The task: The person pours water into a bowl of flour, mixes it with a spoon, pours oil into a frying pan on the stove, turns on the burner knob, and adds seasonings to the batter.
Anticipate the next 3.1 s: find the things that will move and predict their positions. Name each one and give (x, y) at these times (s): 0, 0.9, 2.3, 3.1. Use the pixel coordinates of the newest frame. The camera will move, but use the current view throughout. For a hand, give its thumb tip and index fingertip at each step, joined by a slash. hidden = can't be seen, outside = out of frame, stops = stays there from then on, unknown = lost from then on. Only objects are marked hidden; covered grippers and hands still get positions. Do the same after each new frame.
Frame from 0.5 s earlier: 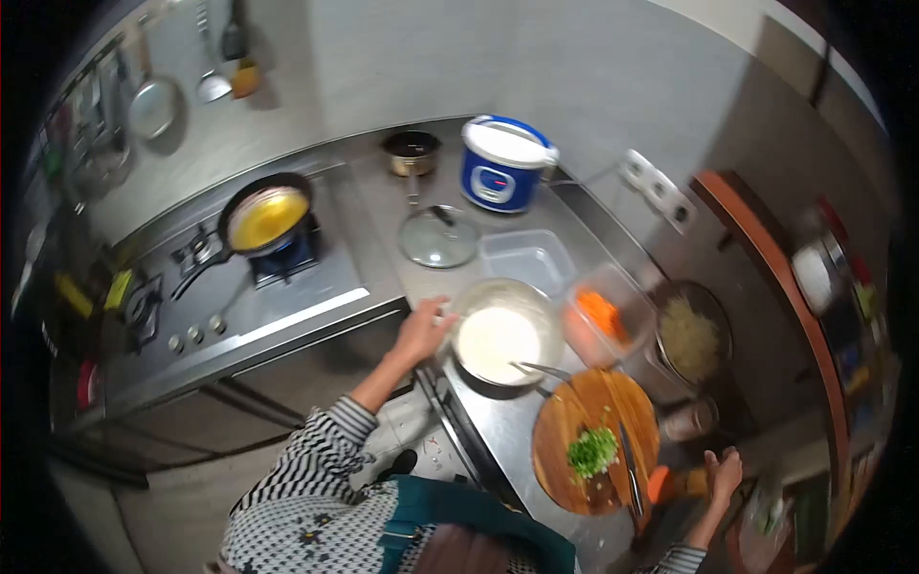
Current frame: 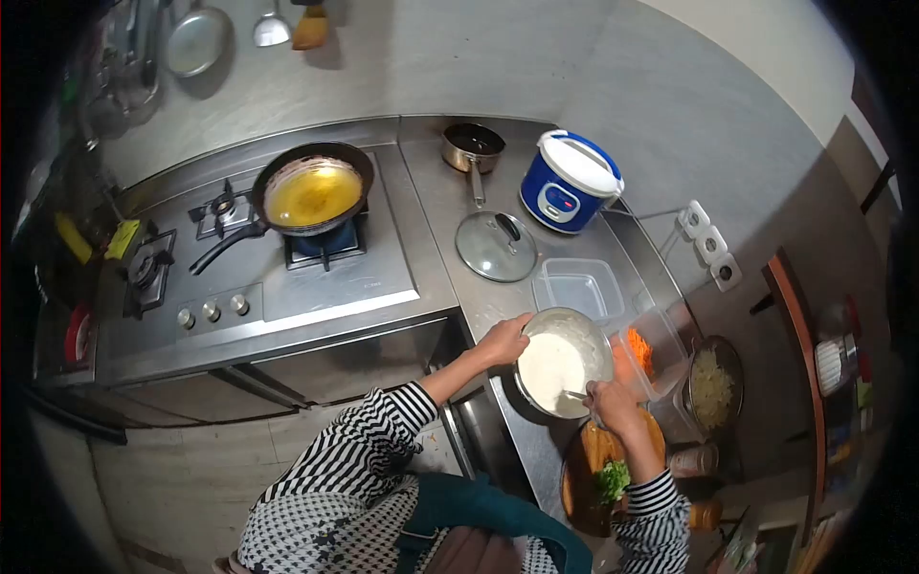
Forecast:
left hand: (523, 336)/(531, 314) (535, 341)/(537, 314) (246, 306)/(239, 295) (245, 308)/(240, 296)

